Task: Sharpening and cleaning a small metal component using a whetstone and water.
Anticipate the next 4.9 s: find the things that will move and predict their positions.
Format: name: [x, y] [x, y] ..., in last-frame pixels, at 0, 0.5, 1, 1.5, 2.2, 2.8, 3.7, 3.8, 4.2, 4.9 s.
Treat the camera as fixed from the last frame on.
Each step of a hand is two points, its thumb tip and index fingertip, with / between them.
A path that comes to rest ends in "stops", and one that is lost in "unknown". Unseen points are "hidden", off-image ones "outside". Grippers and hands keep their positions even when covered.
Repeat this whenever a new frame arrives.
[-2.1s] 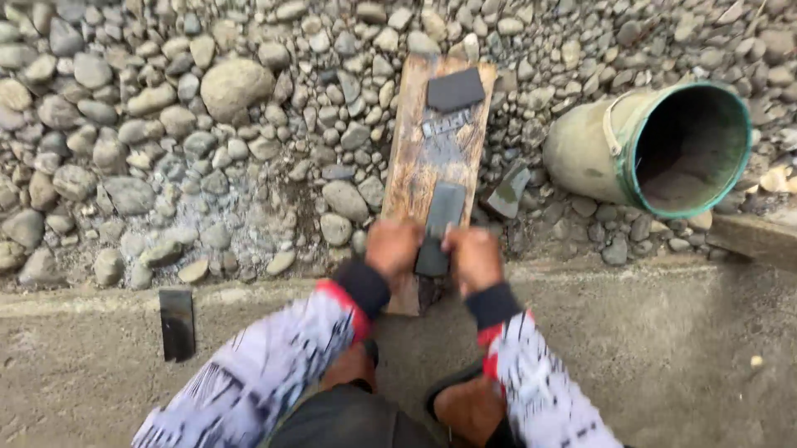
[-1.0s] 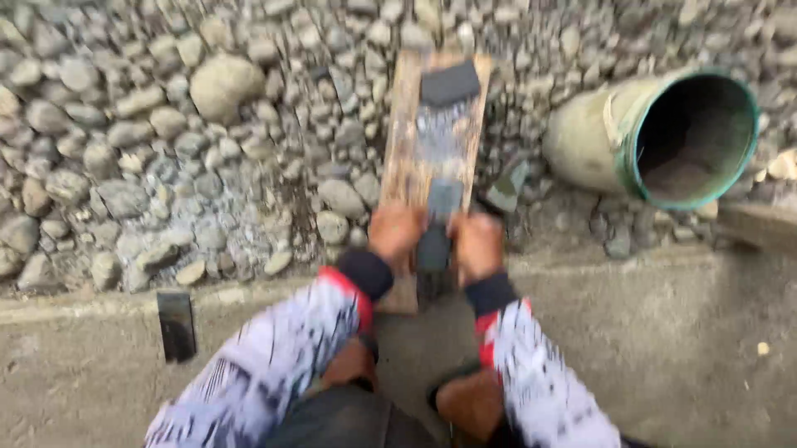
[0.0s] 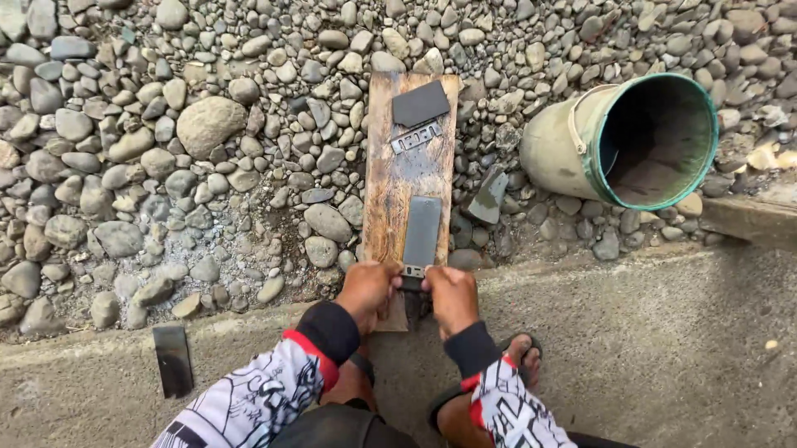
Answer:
small slotted metal blade: [413, 271] [424, 214] [416, 260] [421, 259] [424, 223] [420, 271] [426, 216] [423, 235] [428, 220] [430, 244]
left hand: [395, 257]/[400, 267] [409, 229]/[411, 237] [402, 252]/[402, 263] [408, 247]/[408, 258] [415, 221]/[414, 235] [410, 271]/[407, 272] [417, 256]/[414, 259] [416, 237]/[412, 239] [419, 225]/[413, 227] [420, 249]/[413, 248]
right hand: [433, 255]/[433, 268] [441, 233]/[439, 245] [434, 247]/[432, 264] [440, 255]/[441, 268] [437, 222]/[441, 242] [439, 262]/[437, 280] [438, 235]/[437, 264] [437, 229]/[434, 244] [442, 213]/[445, 233] [443, 237]/[443, 254]

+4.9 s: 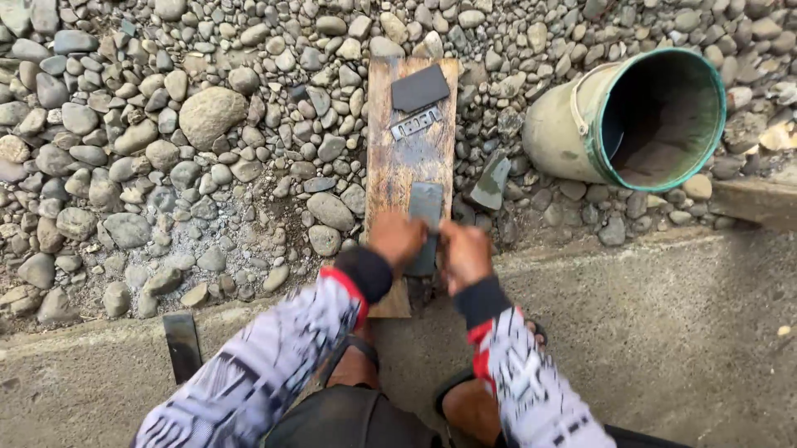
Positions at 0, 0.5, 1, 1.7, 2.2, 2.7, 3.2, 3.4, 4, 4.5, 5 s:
small slotted metal blade: [432, 229] [434, 247] [437, 199] [434, 205] [433, 243] [432, 246] [438, 206] [430, 252] [428, 239] [428, 241] [431, 199]
left hand: [423, 234]/[416, 234] [422, 238]/[416, 242] [425, 211]/[415, 217] [424, 216]/[414, 218] [422, 237]/[412, 244] [420, 237]/[411, 245] [425, 203]/[415, 216] [416, 257]/[415, 256] [418, 232]/[407, 244] [418, 239]/[410, 244] [419, 203]/[411, 210]
right hand: [445, 222]/[445, 238] [448, 235]/[448, 255] [448, 209]/[451, 225] [447, 213]/[451, 232] [448, 232]/[448, 254] [445, 239]/[447, 254] [449, 202]/[453, 223] [443, 243]/[443, 252] [440, 230]/[441, 250] [443, 237]/[440, 254] [445, 196]/[443, 216]

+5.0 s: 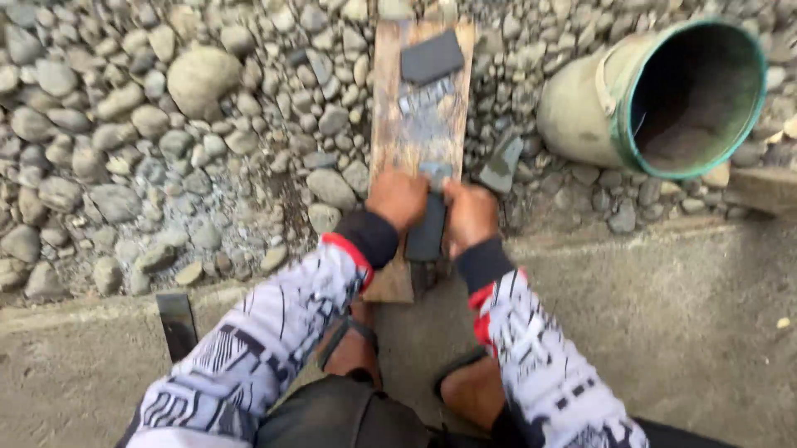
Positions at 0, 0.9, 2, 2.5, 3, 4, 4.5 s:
small slotted metal blade: [436, 184] [440, 216] [721, 89] [680, 122] [637, 158] [434, 208] [435, 212]
green-rimmed plastic bucket: [654, 100] [654, 100] [654, 100] [654, 100] [654, 100] [646, 109] [679, 142]
left hand: [423, 188]/[414, 194] [428, 195]/[422, 203] [458, 172]/[449, 209] [395, 210]/[401, 229] [437, 196]/[453, 202] [426, 218]/[417, 222] [425, 212]/[414, 217]
right hand: [451, 182]/[448, 202] [450, 210]/[456, 231] [724, 80]/[726, 64] [615, 74]/[604, 75] [642, 144]/[628, 155] [586, 175]/[638, 148] [647, 198]/[714, 195]

